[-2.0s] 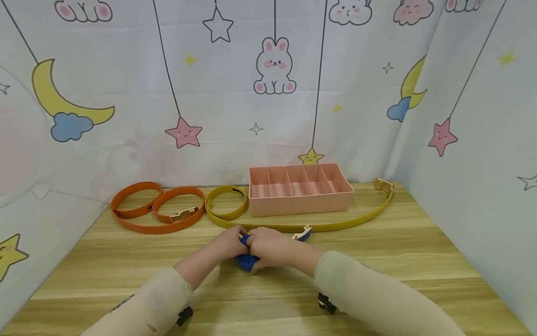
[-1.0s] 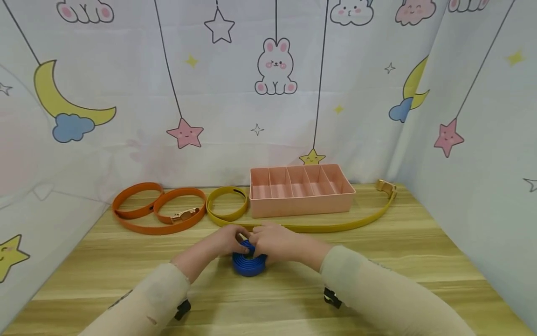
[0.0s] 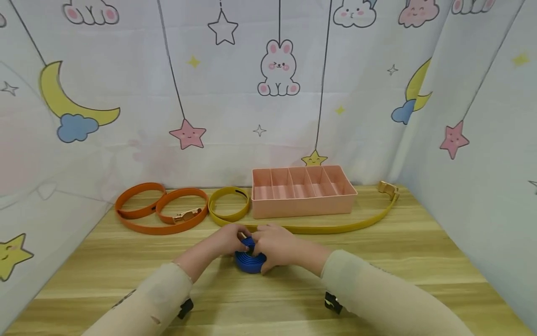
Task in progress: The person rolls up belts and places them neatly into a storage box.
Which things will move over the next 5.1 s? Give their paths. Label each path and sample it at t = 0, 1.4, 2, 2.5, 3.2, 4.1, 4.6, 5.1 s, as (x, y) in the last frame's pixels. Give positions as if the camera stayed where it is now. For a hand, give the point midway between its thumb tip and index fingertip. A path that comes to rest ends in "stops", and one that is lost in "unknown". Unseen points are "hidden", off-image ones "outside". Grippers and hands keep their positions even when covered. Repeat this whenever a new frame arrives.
blue belt: (249, 257) (265, 250) (269, 235) (269, 226) (278, 228) (261, 182) stops
left hand: (246, 242) (255, 249) (259, 236) (261, 229) (271, 229) (255, 187) (256, 185) (261, 190)
right hand: (254, 265) (267, 258) (273, 237) (269, 224) (275, 223) (302, 202) stops

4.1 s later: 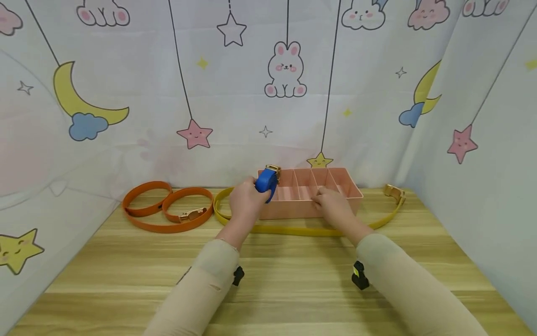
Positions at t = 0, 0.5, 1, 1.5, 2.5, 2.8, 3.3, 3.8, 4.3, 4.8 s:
left hand: (260, 188) (261, 186) (266, 190) (268, 192) (269, 192) (269, 188) (258, 185) (252, 201) (240, 214) (242, 224)
right hand: (307, 203) (307, 204) (307, 205) (308, 206) (309, 205) (308, 205) (307, 205) (297, 215) (296, 230) (305, 239)

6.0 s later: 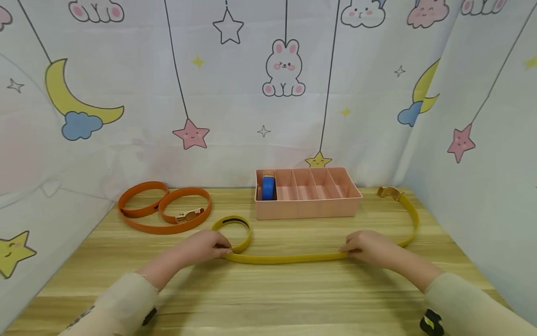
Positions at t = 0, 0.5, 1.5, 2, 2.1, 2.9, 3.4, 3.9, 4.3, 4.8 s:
yellow belt: (298, 259) (300, 258) (322, 255) (322, 256) (323, 256) (329, 253) (273, 281) (289, 268) (294, 254) (294, 244)
left hand: (227, 250) (218, 249) (244, 265) (233, 262) (229, 259) (203, 236) (190, 236) (190, 238) (194, 244) (195, 255)
right hand: (338, 253) (325, 251) (250, 265) (250, 266) (250, 266) (262, 274) (276, 277) (291, 265) (294, 251) (291, 238)

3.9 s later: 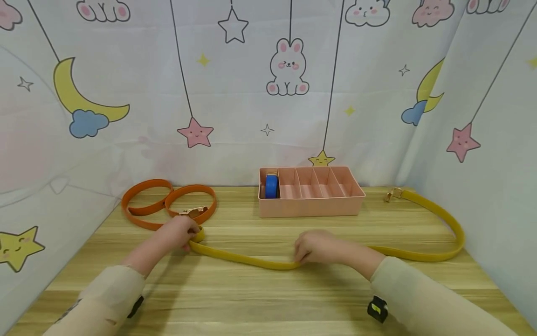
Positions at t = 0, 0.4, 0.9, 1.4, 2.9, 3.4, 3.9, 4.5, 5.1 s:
yellow belt: (292, 266) (297, 252) (297, 242) (328, 232) (335, 238) (338, 244) (341, 249) stops
left hand: (195, 235) (198, 241) (199, 252) (211, 251) (219, 246) (217, 238) (222, 234) (233, 229) (232, 230)
right hand: (293, 263) (297, 249) (294, 237) (270, 238) (225, 245) (224, 243) (229, 247) (238, 245) (236, 244)

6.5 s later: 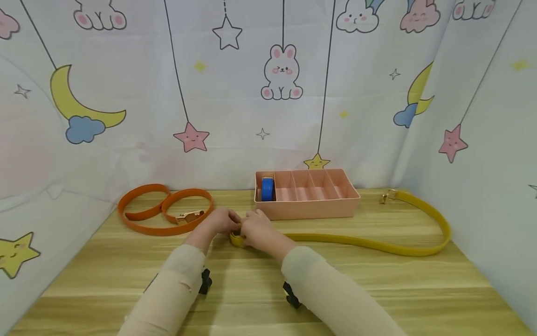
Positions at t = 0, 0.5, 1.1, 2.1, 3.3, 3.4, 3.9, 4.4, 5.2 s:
left hand: (238, 225) (237, 225) (240, 226) (243, 226) (246, 225) (246, 225) (247, 225) (251, 227) (246, 228)
right hand: (239, 243) (237, 242) (246, 240) (244, 244) (251, 244) (248, 243) (249, 245) (257, 243) (254, 244)

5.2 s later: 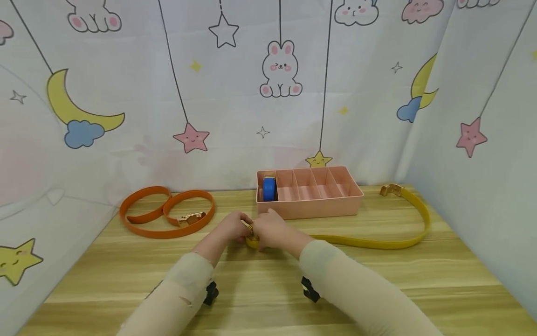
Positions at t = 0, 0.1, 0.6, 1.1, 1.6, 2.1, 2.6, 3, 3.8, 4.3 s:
yellow belt: (351, 242) (352, 242) (363, 248) (355, 241) (352, 244) (365, 246) (348, 239) (348, 243) (354, 238) (342, 237)

